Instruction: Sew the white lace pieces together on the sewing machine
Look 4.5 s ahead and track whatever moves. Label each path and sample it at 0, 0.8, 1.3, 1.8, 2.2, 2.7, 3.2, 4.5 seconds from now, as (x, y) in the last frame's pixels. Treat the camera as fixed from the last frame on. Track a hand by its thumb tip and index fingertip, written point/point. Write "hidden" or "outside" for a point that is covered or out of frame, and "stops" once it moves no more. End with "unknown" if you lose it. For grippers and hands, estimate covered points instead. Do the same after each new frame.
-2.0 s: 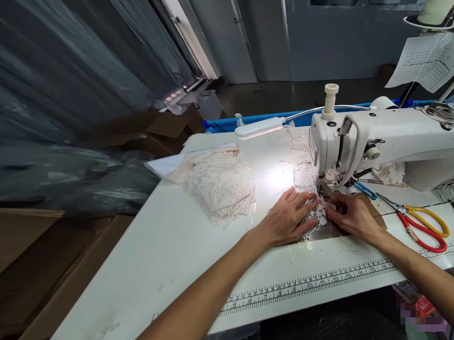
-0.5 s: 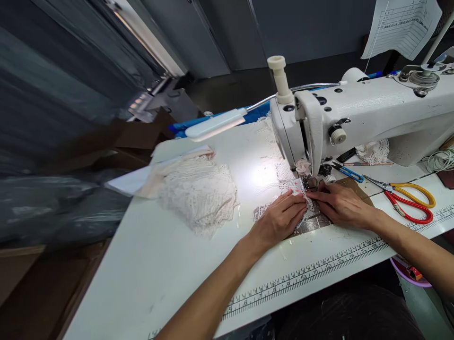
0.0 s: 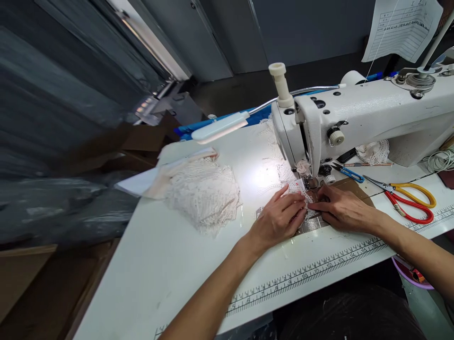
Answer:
white lace piece: (296, 195) (295, 193) (292, 187) (292, 184) (293, 186) (294, 186) (293, 186) (291, 185)
left hand: (304, 208)/(309, 206) (304, 206)/(307, 197) (299, 202)/(305, 192) stops

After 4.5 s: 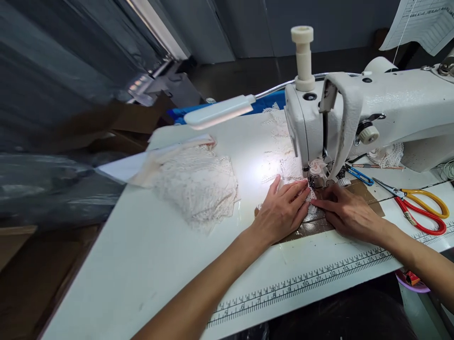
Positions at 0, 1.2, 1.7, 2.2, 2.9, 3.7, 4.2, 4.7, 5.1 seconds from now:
white lace piece: (296, 183) (294, 179) (293, 174) stops
left hand: (307, 202)/(312, 191) (307, 196)/(310, 187) (305, 187)/(302, 180) (312, 197)/(314, 196) (314, 193)/(313, 196) (309, 199)/(312, 200) stops
right hand: (327, 209)/(309, 202) (325, 204)/(309, 196) (338, 189)/(328, 183) (333, 189)/(329, 194) (329, 191)/(317, 187) (328, 193)/(315, 184) (328, 197)/(314, 191) (334, 191)/(316, 186) (328, 199)/(314, 193)

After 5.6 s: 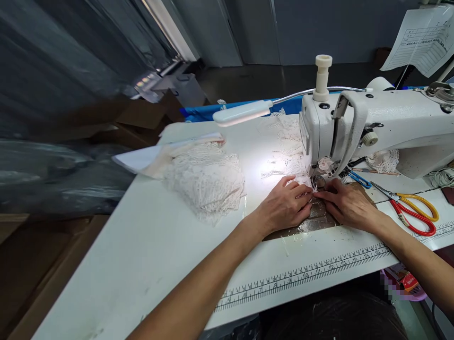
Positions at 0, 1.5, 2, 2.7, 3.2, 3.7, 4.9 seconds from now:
white lace piece: (297, 173) (293, 160) (298, 165) stops
white lace piece: hidden hidden hidden hidden (204, 181) (288, 226) (296, 239)
left hand: (311, 201)/(313, 201) (304, 186)/(311, 184) (302, 144)/(299, 140) (219, 188)/(215, 183) (216, 189)/(215, 194) (306, 241)/(293, 236) (288, 226)/(289, 218)
right hand: (324, 201)/(313, 194) (336, 192)/(330, 190) (335, 195)/(330, 192) (334, 199)/(327, 190) (333, 198)/(326, 189) (333, 196)/(327, 188) (310, 257)/(310, 253)

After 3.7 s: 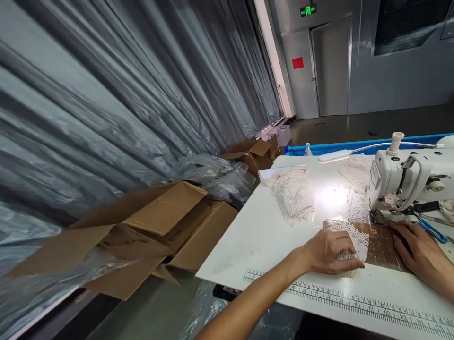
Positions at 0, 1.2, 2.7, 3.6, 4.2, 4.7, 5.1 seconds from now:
white lace piece: (348, 244) (357, 253) (359, 243) (350, 236) (354, 223) (360, 216) (361, 215)
left hand: (363, 262)/(350, 256) (350, 239)/(351, 235) (376, 230)/(373, 233) (361, 211)/(357, 210) (361, 204)/(360, 207) (366, 229)/(364, 228) (367, 235)/(369, 238)
right hand: (394, 233)/(386, 224) (370, 270)/(368, 273) (392, 225)/(384, 224) (369, 241)/(377, 238) (390, 233)/(373, 224) (386, 249)/(369, 243) (388, 242)/(373, 237)

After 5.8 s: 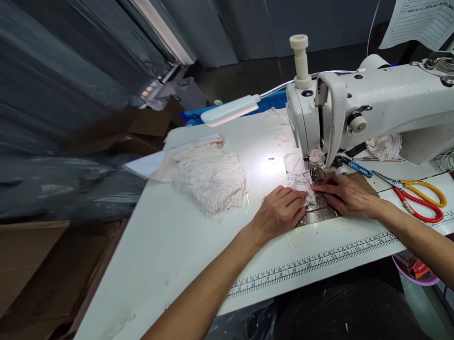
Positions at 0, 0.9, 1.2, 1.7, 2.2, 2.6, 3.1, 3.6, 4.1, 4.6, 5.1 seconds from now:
left hand: (305, 200)/(305, 204) (308, 205)/(311, 205) (314, 211)/(310, 203) (308, 202)/(308, 192) (307, 202)/(308, 191) (308, 202)/(310, 190) (310, 190)/(313, 182) stops
right hand: (325, 195)/(310, 188) (330, 199)/(313, 200) (327, 204)/(310, 202) (328, 204)/(310, 202) (327, 204)/(311, 202) (326, 204)/(311, 202) (326, 201)/(311, 197) (326, 199)/(310, 196) stops

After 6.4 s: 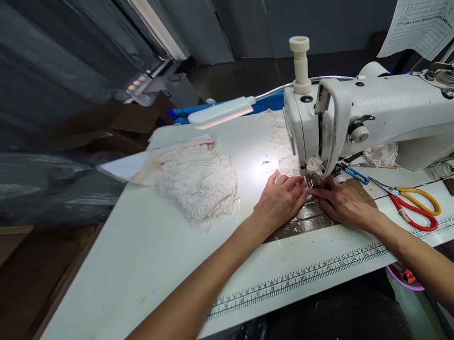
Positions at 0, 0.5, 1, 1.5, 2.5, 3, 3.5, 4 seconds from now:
blue thread snips: (356, 175) (356, 175) (356, 175) (356, 175) (356, 175) (354, 170) (343, 198) (316, 187)
left hand: (306, 190)/(307, 185) (302, 187)/(304, 182) (302, 185)/(304, 188) (308, 197)/(308, 199) (306, 197)/(308, 198) (305, 198)/(311, 201) (309, 188)/(301, 179) (307, 187)/(299, 176)
right hand: (319, 198)/(306, 191) (327, 192)/(324, 191) (323, 198)/(313, 192) (321, 205)/(308, 202) (325, 195)/(312, 191) (345, 173)/(345, 170) (335, 196)/(336, 194) (309, 188)/(315, 186)

